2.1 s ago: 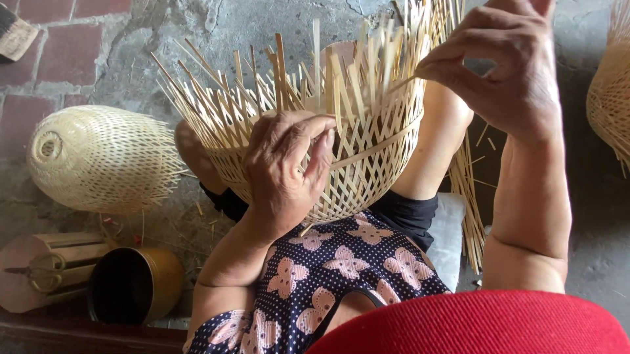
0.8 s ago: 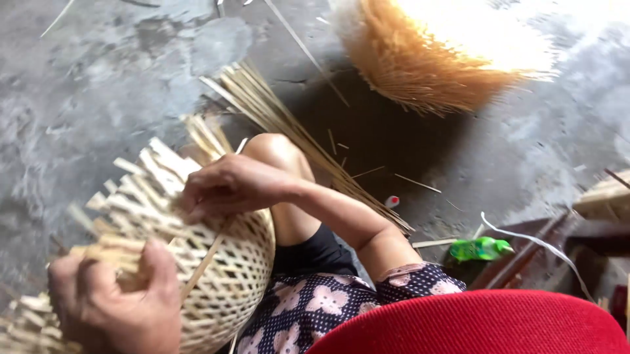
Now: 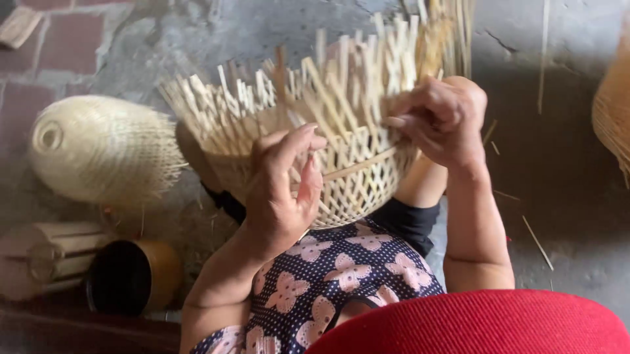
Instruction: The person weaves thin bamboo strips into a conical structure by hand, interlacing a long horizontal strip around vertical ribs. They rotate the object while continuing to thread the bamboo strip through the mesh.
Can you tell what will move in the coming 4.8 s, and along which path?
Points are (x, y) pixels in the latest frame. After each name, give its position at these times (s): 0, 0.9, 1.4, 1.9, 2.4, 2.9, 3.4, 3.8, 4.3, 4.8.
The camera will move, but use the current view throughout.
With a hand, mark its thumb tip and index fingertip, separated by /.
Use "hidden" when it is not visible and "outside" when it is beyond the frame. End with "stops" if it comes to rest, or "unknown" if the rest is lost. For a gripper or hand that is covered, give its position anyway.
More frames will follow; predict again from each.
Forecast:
unfinished woven bamboo basket with open ribs: (320, 152) (314, 159) (314, 159) (311, 158) (312, 160) (308, 160) (310, 161) (309, 157) stops
left hand: (314, 152)/(309, 134) (304, 148)/(287, 156) (290, 135)/(274, 119) (295, 135)/(275, 124) (299, 137)/(287, 142) (314, 129)/(294, 112) (329, 124)/(305, 106) (336, 113)/(314, 103) (349, 115)/(329, 92) (351, 108)/(341, 103)
right hand: (387, 115)/(400, 115) (384, 120)/(400, 122) (386, 117)/(401, 120) (387, 116)/(403, 119) (387, 118)/(402, 118) (383, 116)/(399, 115) (380, 120)/(396, 123) (380, 121)/(395, 121) (377, 124)/(393, 120) (372, 127)/(386, 124)

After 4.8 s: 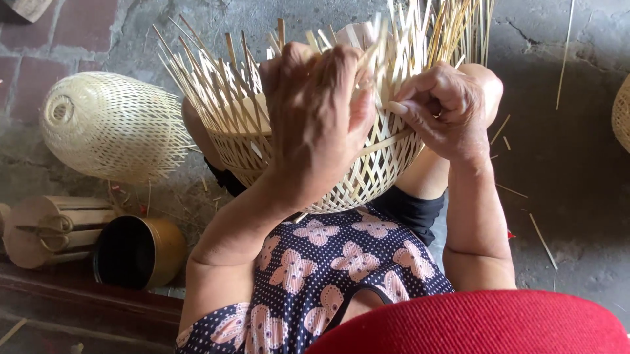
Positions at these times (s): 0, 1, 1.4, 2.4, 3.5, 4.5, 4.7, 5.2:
unfinished woven bamboo basket with open ribs: (323, 130) (326, 133) (321, 125) (308, 133) (321, 136) (326, 134) (320, 136) (313, 137)
long thin bamboo weaving strip: hidden hidden hidden (451, 98) (463, 106) (485, 133) (478, 128) (474, 134)
left hand: (370, 80)/(360, 72) (382, 128)/(378, 92) (364, 174)/(360, 155) (238, 153)/(238, 142) (212, 146)/(224, 137) (339, 139)/(333, 128) stops
right hand: (391, 104)/(406, 100) (412, 92)/(417, 93) (407, 95)/(421, 98) (526, 93)/(518, 82) (436, 99)/(455, 70) (380, 107)/(389, 96) (381, 114)/(389, 98) (364, 118)/(370, 99)

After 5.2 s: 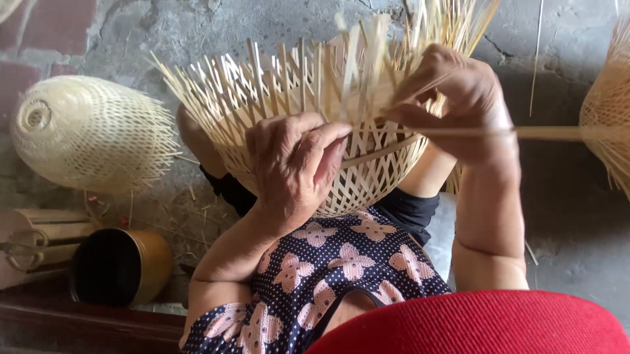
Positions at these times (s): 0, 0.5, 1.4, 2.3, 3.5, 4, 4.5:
long thin bamboo weaving strip: (482, 132) (478, 149) (418, 154) (405, 114) (401, 111) (397, 109) (388, 116)
left hand: (346, 138)/(337, 127) (347, 135)/(336, 124) (349, 128)/(336, 122) (350, 121)/(333, 123) (337, 101)/(324, 81) (350, 92)/(337, 78) (358, 99)/(340, 53)
right hand: (379, 116)/(387, 96) (364, 121)/(375, 98) (365, 138)/(373, 133) (403, 111)/(433, 111) (403, 112)/(429, 108) (405, 115)/(428, 108) (396, 114)/(423, 104)

